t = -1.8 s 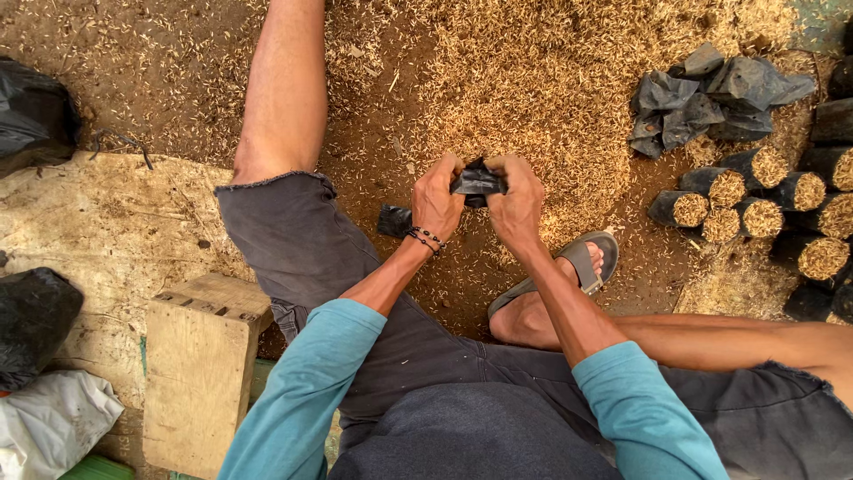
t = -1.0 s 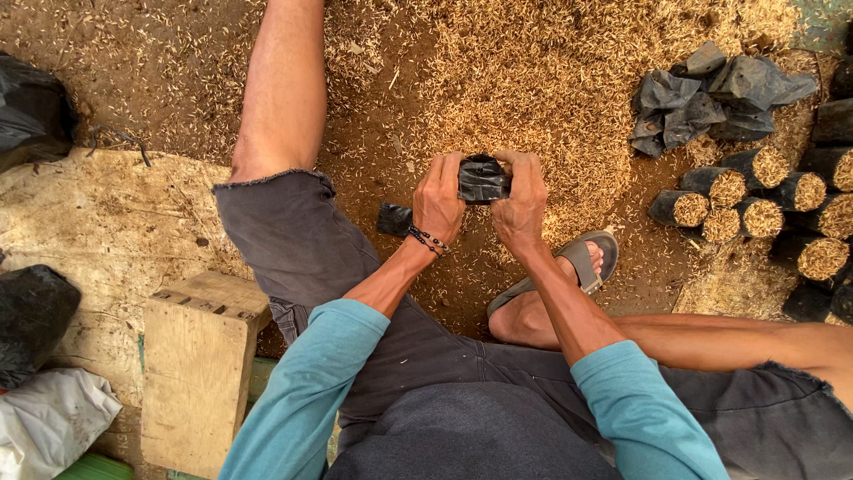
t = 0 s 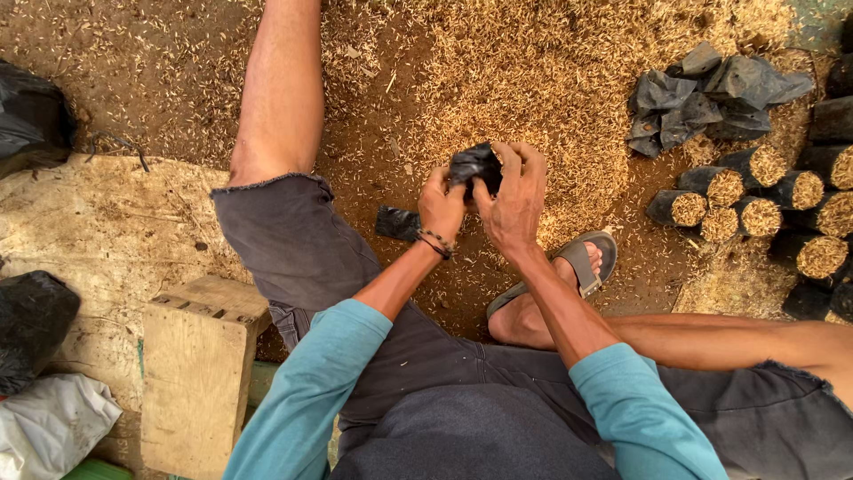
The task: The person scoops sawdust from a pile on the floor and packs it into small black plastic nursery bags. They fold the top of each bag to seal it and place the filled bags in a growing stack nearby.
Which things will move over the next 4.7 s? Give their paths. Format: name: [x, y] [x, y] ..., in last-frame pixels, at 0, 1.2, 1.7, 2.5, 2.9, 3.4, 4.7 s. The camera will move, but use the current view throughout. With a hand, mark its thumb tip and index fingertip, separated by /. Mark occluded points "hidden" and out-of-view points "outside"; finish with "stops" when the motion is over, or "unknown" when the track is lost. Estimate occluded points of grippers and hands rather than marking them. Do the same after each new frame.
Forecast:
small black plastic nursery bag: [475, 168] [484, 180] [486, 186] [463, 187] [454, 184] [437, 166] [484, 173]
left hand: [460, 186]/[459, 178] [451, 178]/[456, 173] [460, 189]/[457, 167] [449, 172]/[475, 155] [442, 171]/[439, 164] [425, 152]/[419, 152] [468, 164]/[473, 163]
right hand: [486, 179]/[502, 149] [513, 180]/[508, 168] [509, 174]/[510, 171] [575, 143]/[603, 124] [534, 159]/[549, 141] [473, 221]/[450, 195] [521, 128]/[499, 138]

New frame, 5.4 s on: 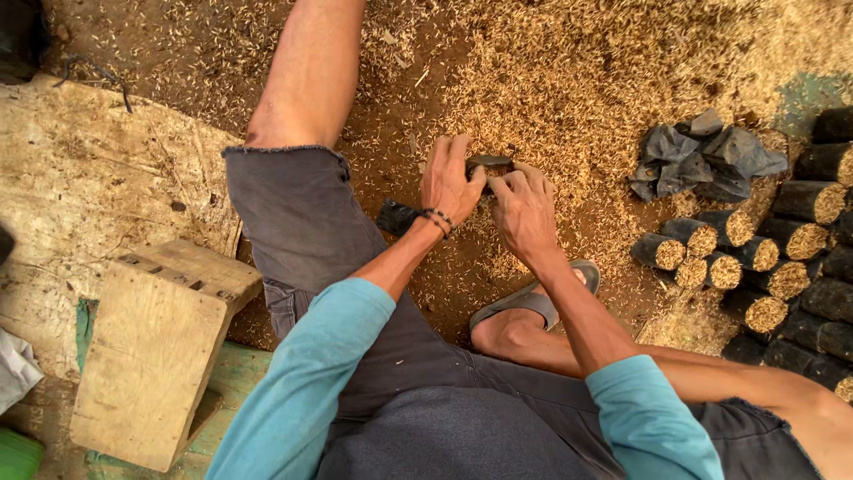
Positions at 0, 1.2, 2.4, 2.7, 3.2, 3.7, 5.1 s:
left hand: [475, 166]/[466, 144] [482, 168]/[473, 173] [468, 165]/[466, 167] [468, 168]/[463, 166] [472, 166]/[464, 160] stops
right hand: [499, 204]/[492, 185] [526, 185]/[536, 167] [515, 189]/[491, 175] [547, 183]/[584, 163] [517, 176]/[530, 172] [514, 182]/[505, 178] [495, 189]/[493, 181]

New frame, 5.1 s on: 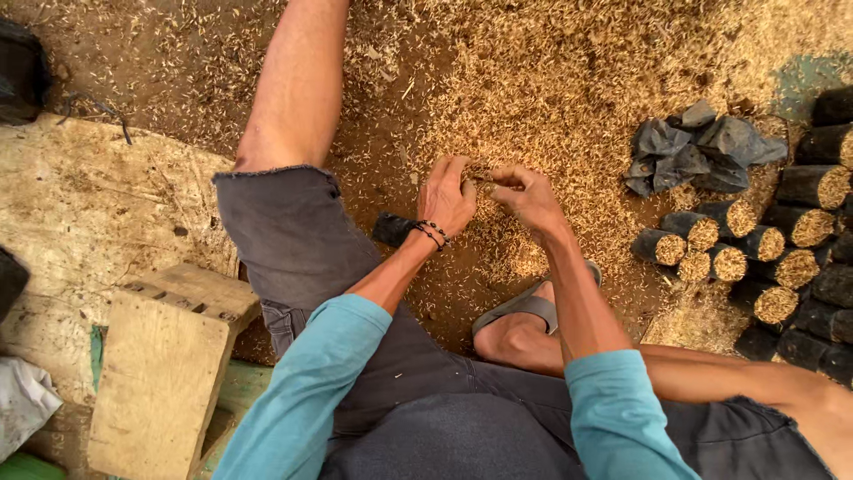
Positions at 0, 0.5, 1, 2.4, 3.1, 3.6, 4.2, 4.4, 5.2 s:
left hand: [464, 184]/[463, 165] [466, 181]/[471, 177] [473, 180]/[474, 183] [470, 183]/[471, 179] [474, 184]/[476, 172] [459, 186]/[463, 184] [467, 180]/[472, 180] [458, 174]/[461, 171] [468, 200]/[458, 172]
right hand: [492, 193]/[489, 185] [486, 184]/[488, 180] [488, 190]/[489, 187] [483, 190]/[483, 184] [485, 190]/[484, 181] [478, 191]/[483, 180] [482, 188]/[485, 181] [481, 186]/[485, 175] [500, 183]/[524, 154]

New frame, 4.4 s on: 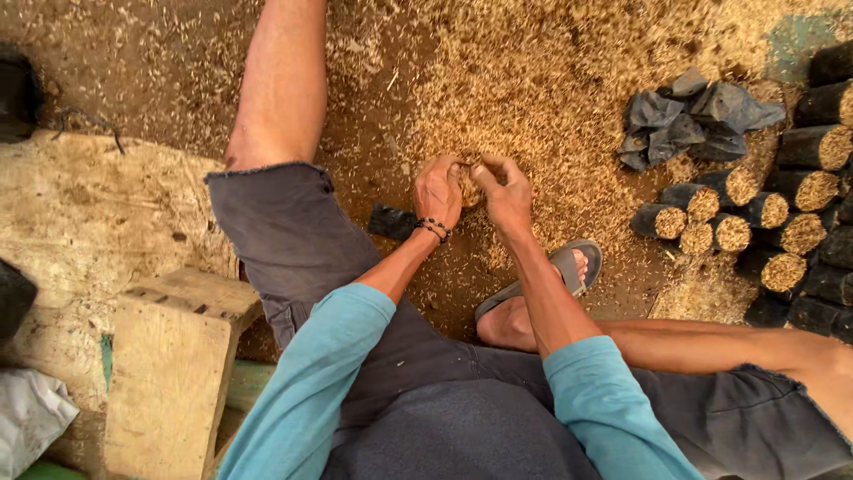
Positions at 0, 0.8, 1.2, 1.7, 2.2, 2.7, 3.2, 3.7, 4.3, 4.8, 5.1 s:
left hand: [452, 164]/[455, 161] [463, 190]/[451, 162] [463, 188]/[450, 165] [462, 172]/[458, 155] [463, 175]/[460, 158] [463, 173]/[453, 157] [463, 168]/[453, 156] [441, 144]/[443, 139] [440, 144]/[439, 141] [462, 163]/[445, 148] [461, 164]/[445, 151]
right hand: [475, 175]/[479, 163] [495, 171]/[517, 139] [494, 155]/[493, 133] [489, 167]/[501, 177] [480, 177]/[486, 178] [501, 154]/[499, 152] [492, 166]/[496, 155] [444, 199]/[456, 154] [449, 195]/[476, 135] [479, 177]/[517, 139] [473, 183]/[513, 137]

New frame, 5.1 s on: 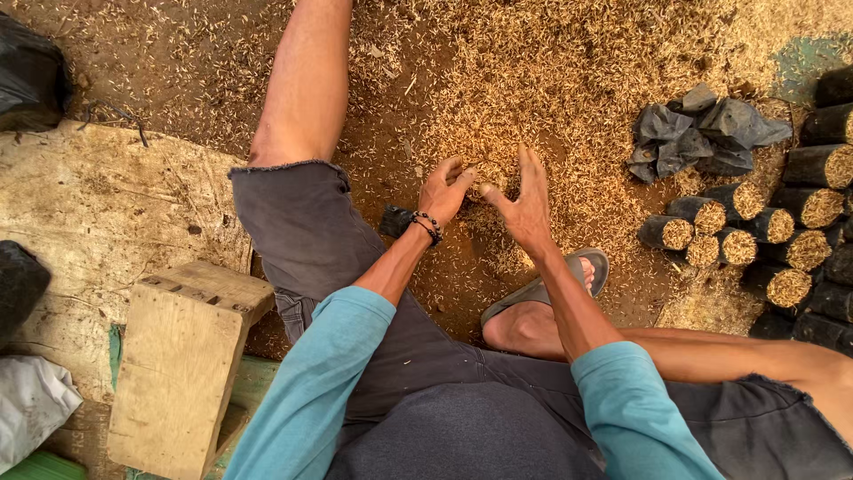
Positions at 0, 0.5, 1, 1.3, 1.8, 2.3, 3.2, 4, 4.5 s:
small black plastic nursery bag: [482, 187] [475, 188] [537, 151] [676, 138] [640, 152] [580, 153] [486, 189] [561, 161] outside
left hand: [471, 171]/[456, 159] [436, 153]/[433, 147] [440, 157]/[435, 150] [433, 156]/[431, 149] [622, 193]/[612, 118] [538, 134]/[563, 145] [474, 158]/[477, 152] [475, 151]/[468, 141] [435, 175]/[429, 167]
right hand: [483, 189]/[524, 147] [472, 218]/[465, 159] [522, 170]/[530, 139] [662, 159]/[681, 112] [635, 162]/[645, 121] [564, 166]/[585, 115] [498, 181]/[506, 158] [591, 164]/[599, 153] outside

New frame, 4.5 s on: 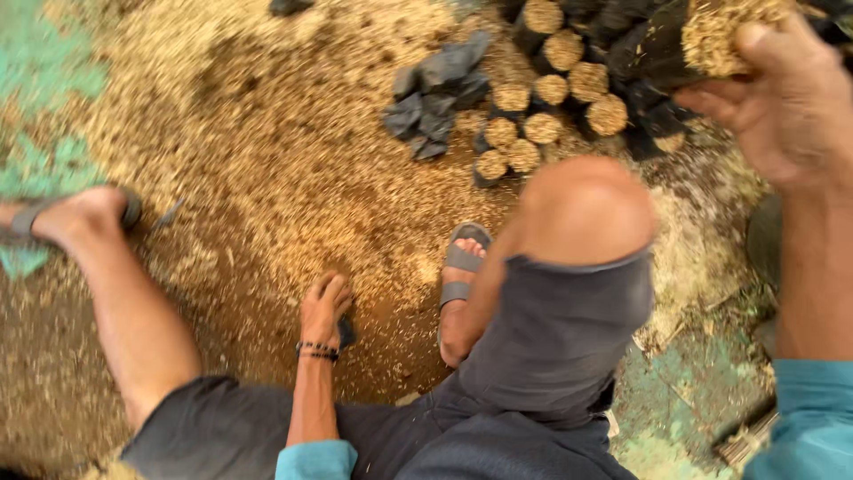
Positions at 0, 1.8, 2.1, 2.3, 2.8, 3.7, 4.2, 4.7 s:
small black plastic nursery bag: [343, 331] [352, 322] [345, 296] [320, 279] [270, 230] [127, 225] [138, 157] [163, 123]
left hand: [339, 276]/[335, 271] [337, 311]/[333, 306] [351, 292]/[342, 300] [332, 280]/[324, 281] [261, 241]/[248, 236] [145, 156]/[150, 168] [173, 142]/[171, 138] [187, 155]/[175, 140]

